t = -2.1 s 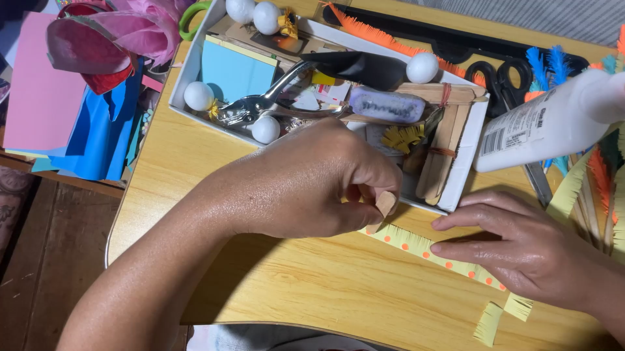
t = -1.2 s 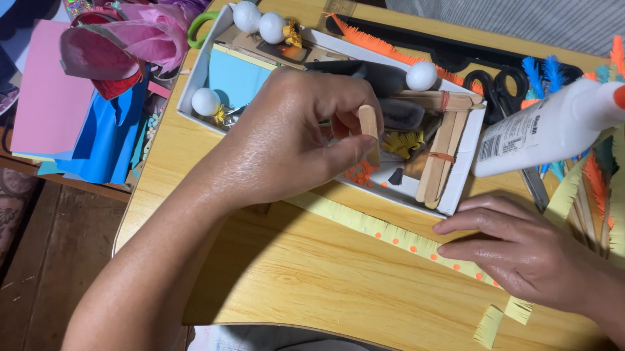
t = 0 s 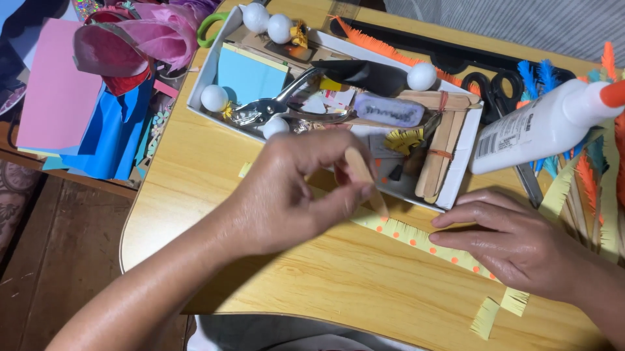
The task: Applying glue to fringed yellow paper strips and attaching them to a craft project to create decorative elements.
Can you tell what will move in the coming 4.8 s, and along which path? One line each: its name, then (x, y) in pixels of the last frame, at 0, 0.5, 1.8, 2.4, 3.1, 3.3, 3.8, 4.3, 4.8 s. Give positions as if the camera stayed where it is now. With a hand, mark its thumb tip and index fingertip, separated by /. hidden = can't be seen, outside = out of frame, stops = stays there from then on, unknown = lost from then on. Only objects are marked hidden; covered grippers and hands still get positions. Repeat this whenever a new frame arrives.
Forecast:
wooden popsicle stick: (368, 182) (359, 194) (362, 206) (359, 179) (342, 140) (344, 142) (334, 135) (349, 142) (341, 133)
left hand: (364, 189)/(369, 195) (357, 195)/(353, 204) (362, 206)/(357, 213) (359, 183)/(359, 193) (341, 141)/(348, 145) (341, 144)/(345, 150) (337, 135)/(334, 140) (352, 143)/(358, 145) (346, 134)/(341, 137)

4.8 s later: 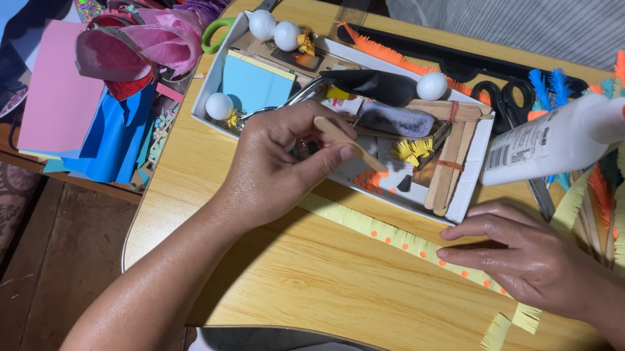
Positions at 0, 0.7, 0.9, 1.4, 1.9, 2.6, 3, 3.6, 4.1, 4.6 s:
wooden popsicle stick: (351, 145) (346, 190) (346, 196) (348, 199) (348, 200) (347, 154) (360, 154) (361, 150) (343, 139) (336, 167)
small orange paper dot: (384, 175) (360, 225) stops
small orange paper dot: hidden hidden hidden hidden hidden hidden hidden (388, 175) (369, 160) (362, 207)
left hand: (356, 146)/(350, 149) (352, 197)/(350, 196) (350, 202)/(348, 204) (352, 205)/(352, 207) (352, 205)/(352, 208) (349, 155)/(343, 161) (359, 153)/(361, 156) (364, 153)/(369, 151) (346, 137)/(352, 142) (337, 171)/(334, 174)

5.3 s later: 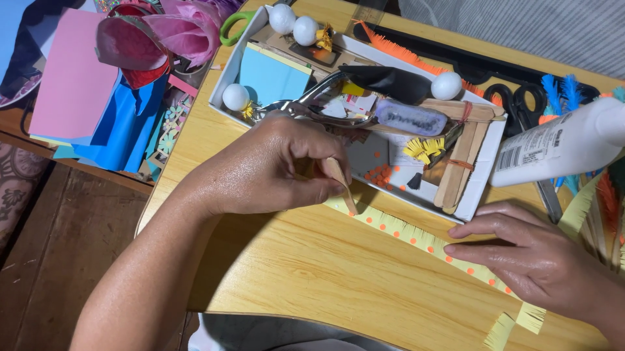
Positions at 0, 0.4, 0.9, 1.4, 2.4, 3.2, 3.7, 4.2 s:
wooden popsicle stick: (342, 185) (342, 187) (342, 155) (364, 137) (325, 164) (324, 178) (323, 178) (333, 142)
left hand: (342, 188)/(340, 196) (340, 187)/(342, 198) (344, 159)/(345, 158) (362, 138)/(372, 144) (329, 166)/(324, 174) (326, 176)/(319, 190) (322, 176)/(323, 192) (334, 139)/(339, 142)
right hand: (479, 256)/(448, 250) (482, 258)/(448, 250) (478, 261)/(452, 250) (459, 215)/(442, 204) (419, 213)/(407, 193) stops

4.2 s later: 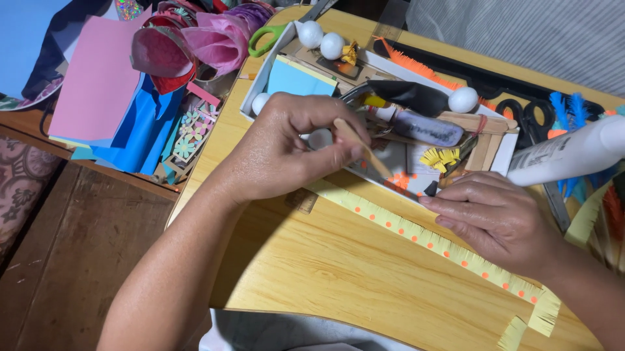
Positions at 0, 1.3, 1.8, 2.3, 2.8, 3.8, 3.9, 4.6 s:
wooden popsicle stick: (363, 149) (355, 132) (385, 160) (374, 142) (324, 165) (330, 174) (329, 172) (339, 148)
small orange paper dot: hidden hidden hidden (396, 168) (338, 195) (337, 195) (337, 194) (349, 198)
left hand: (365, 146)/(369, 149) (352, 129)/(358, 140) (381, 157)/(382, 166) (373, 144)/(371, 151) (327, 173)/(331, 171) (326, 175)/(334, 185) (330, 174)/(335, 184) (341, 147)/(346, 149)
right hand: (440, 219)/(424, 201) (433, 227)/(423, 209) (436, 226)/(420, 209) (434, 226)/(420, 210) (439, 220)/(424, 204) (443, 219)/(425, 204) (442, 220)/(425, 204) (437, 275)/(418, 215)

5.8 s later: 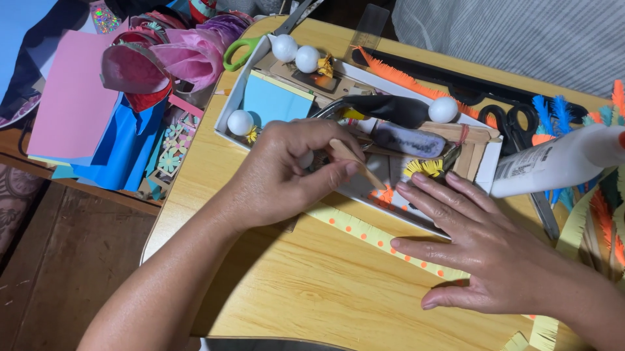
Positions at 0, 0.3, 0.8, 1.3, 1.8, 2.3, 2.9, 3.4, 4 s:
wooden popsicle stick: (357, 164) (330, 149) (352, 160) (304, 165) (323, 191) (321, 190) (302, 198) stops
small orange paper dot: hidden (363, 180) (374, 181) hidden hidden hidden (318, 216) stops
left hand: (359, 165)/(356, 175) (332, 147)/(326, 157) (352, 161)/(356, 166) (307, 163)/(306, 172) (325, 188)/(321, 203) (323, 188)/(325, 196) (294, 196)/(299, 214) stops
right hand: (418, 306)/(384, 243) (421, 303)/(388, 245) (419, 300)/(388, 246) (422, 295)/(393, 245) (421, 292)/(393, 247) stops

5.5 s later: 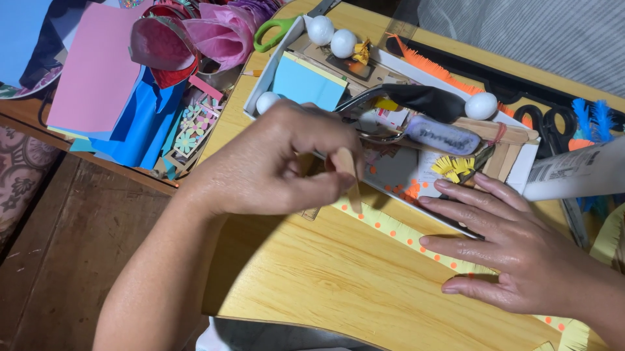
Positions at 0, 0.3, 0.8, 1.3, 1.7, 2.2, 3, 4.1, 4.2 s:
wooden popsicle stick: (350, 180) (383, 144) (406, 173) (406, 168) (387, 142) (358, 135) (326, 168) (321, 171) (320, 170)
small orange paper dot: hidden hidden hidden hidden (427, 188) (386, 188) (334, 193) stops
left hand: (348, 180)/(349, 194) (383, 145)/(385, 149) (404, 169)/(405, 174) (403, 168)/(405, 166) (379, 134)/(383, 134) (353, 125)/(357, 114) (326, 165)/(335, 166) (316, 170)/(327, 171) (318, 169)/(330, 170)

